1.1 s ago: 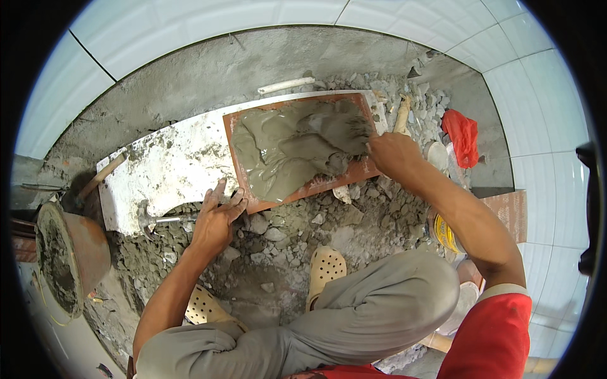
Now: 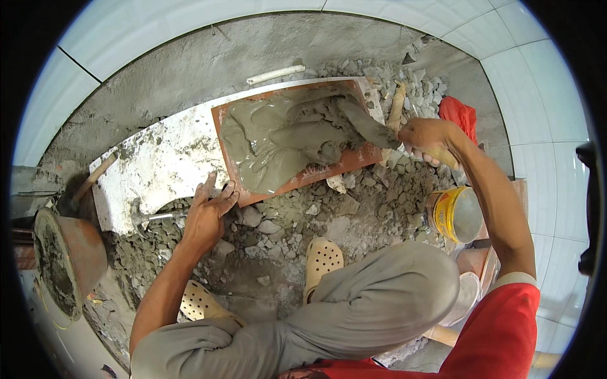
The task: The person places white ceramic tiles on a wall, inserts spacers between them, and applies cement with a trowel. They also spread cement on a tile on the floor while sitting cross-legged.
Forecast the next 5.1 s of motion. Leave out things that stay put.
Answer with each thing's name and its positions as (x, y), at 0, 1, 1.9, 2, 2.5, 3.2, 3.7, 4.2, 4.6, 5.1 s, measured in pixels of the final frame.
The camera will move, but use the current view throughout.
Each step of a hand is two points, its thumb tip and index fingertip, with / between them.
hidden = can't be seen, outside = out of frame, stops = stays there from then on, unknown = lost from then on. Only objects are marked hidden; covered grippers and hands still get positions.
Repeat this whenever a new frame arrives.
wooden-handled cement trowel: (384, 135) (403, 164) (402, 165) (392, 158) (360, 164) (325, 166) (301, 177) (294, 143) (277, 115) (332, 137)
right hand: (401, 138)/(413, 153) (414, 164)/(417, 181) (416, 165)/(427, 179) (410, 160)/(419, 176) (375, 169)/(378, 164) (332, 177)/(336, 198) (314, 184)/(331, 191) (311, 143)/(325, 135) (298, 119)/(314, 117) (346, 130)/(365, 137)

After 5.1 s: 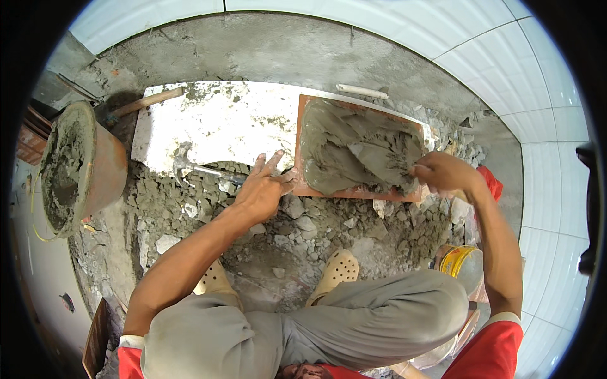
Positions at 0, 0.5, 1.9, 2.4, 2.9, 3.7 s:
wooden-handled cement trowel: (398, 167) (378, 181) (413, 202) (442, 195) (58, 90) (68, 142)
left hand: (269, 193)/(291, 183) (266, 190)/(290, 182) (266, 188)/(289, 186) (268, 189)/(291, 182) (275, 210)/(294, 199) (287, 170)/(293, 154)
right hand: (412, 166)/(422, 177) (396, 187)/(407, 196) (427, 210)/(433, 218) (455, 207)/(459, 211) (100, 45)/(74, 45) (438, 160)/(434, 161)

